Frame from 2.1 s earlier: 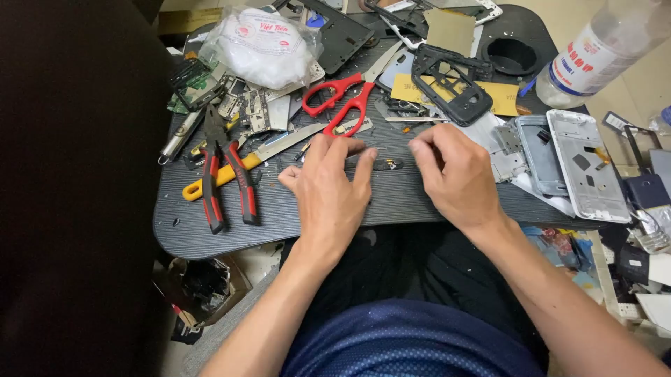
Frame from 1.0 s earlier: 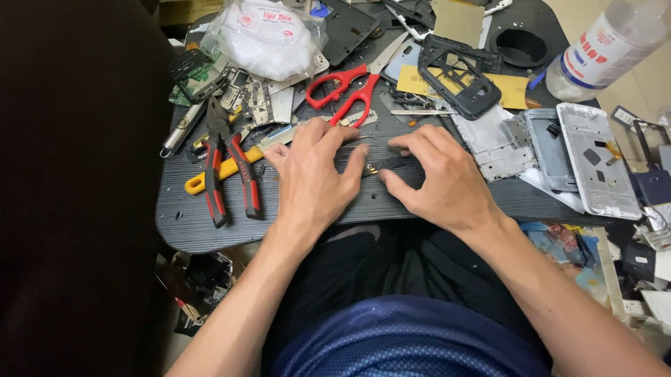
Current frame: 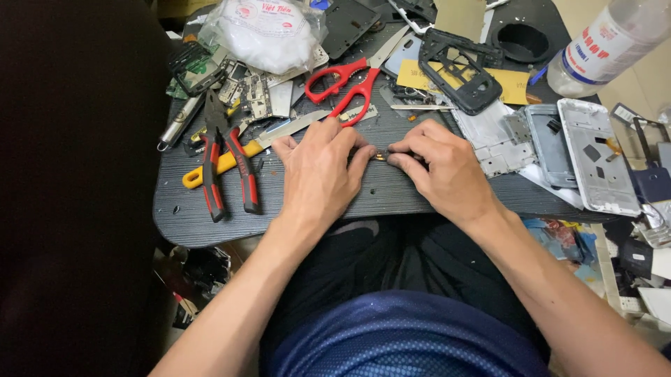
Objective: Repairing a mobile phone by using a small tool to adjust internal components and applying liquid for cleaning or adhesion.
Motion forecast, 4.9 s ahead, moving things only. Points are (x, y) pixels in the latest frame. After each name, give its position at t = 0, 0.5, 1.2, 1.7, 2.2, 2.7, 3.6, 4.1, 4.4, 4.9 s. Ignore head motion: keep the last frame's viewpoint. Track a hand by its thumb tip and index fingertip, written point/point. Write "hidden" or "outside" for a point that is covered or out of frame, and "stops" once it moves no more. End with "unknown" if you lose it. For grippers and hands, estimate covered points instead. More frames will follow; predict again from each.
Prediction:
left hand: (371, 150)/(361, 152) (370, 150)/(361, 152) (369, 151)/(360, 154) (372, 150)/(362, 154) (372, 149)/(362, 151) (372, 149)/(361, 152) (370, 151)/(361, 156) (369, 148)/(362, 152) (364, 138)/(356, 136) (337, 128)/(340, 124)

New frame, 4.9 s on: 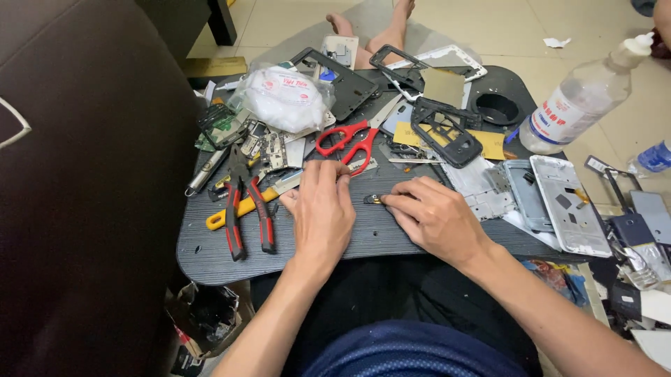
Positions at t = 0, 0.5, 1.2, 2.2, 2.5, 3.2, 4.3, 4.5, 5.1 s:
metal tweezers: hidden (359, 169) (353, 179) (329, 163) (325, 167) (347, 185) (345, 183) (347, 185) (340, 183)
left hand: (344, 180)/(347, 176) (338, 181)/(361, 188) (341, 180)/(353, 152) (359, 171)/(356, 184) (360, 176)/(360, 174) (368, 188)/(363, 182) (363, 187)/(359, 183) (363, 187)/(364, 182) (358, 182)/(363, 180)

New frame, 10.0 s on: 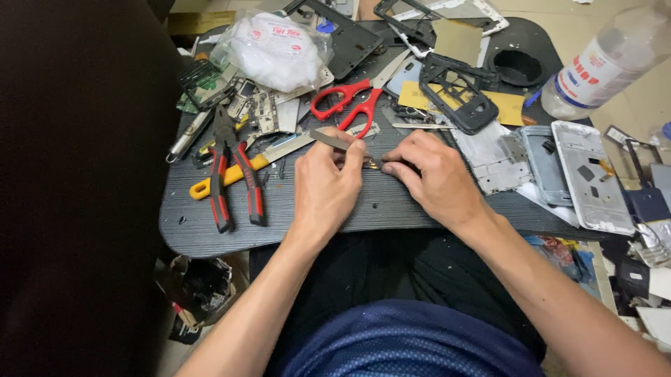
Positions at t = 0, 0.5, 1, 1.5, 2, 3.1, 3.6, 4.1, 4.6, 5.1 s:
metal tweezers: (340, 145) (343, 145) (340, 144) (334, 151) (336, 154) (340, 163) (325, 154) (341, 165) stops
left hand: (354, 143)/(361, 145) (358, 147)/(364, 148) (357, 144)/(362, 147) (356, 154)/(350, 146) (357, 153)/(355, 149) (362, 164)/(358, 158) (354, 148)/(352, 145) (360, 161)/(364, 149) (360, 156)/(364, 147) (358, 155)/(363, 147)

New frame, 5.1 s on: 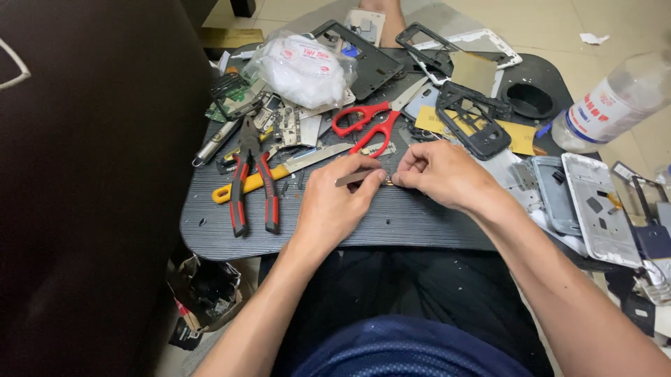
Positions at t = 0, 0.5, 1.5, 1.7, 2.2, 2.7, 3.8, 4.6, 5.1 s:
metal tweezers: (360, 176) (359, 176) (358, 177) (358, 175) (350, 178) (350, 173) (358, 173) (359, 157) (361, 169)
right hand: (398, 180)/(400, 179) (399, 169)/(406, 178) (403, 172)/(410, 179) (408, 166)/(413, 180) (427, 156)/(420, 164) (420, 162)/(420, 163) (407, 184)/(401, 179) stops

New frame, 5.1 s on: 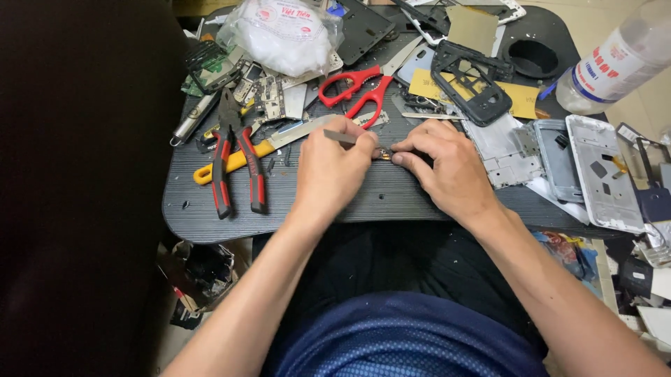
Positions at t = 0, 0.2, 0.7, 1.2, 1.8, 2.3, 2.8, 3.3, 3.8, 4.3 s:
metal tweezers: (350, 140) (351, 135) (350, 149) (347, 126) (342, 138) (342, 143) (343, 142) (348, 141) (345, 128) (346, 140)

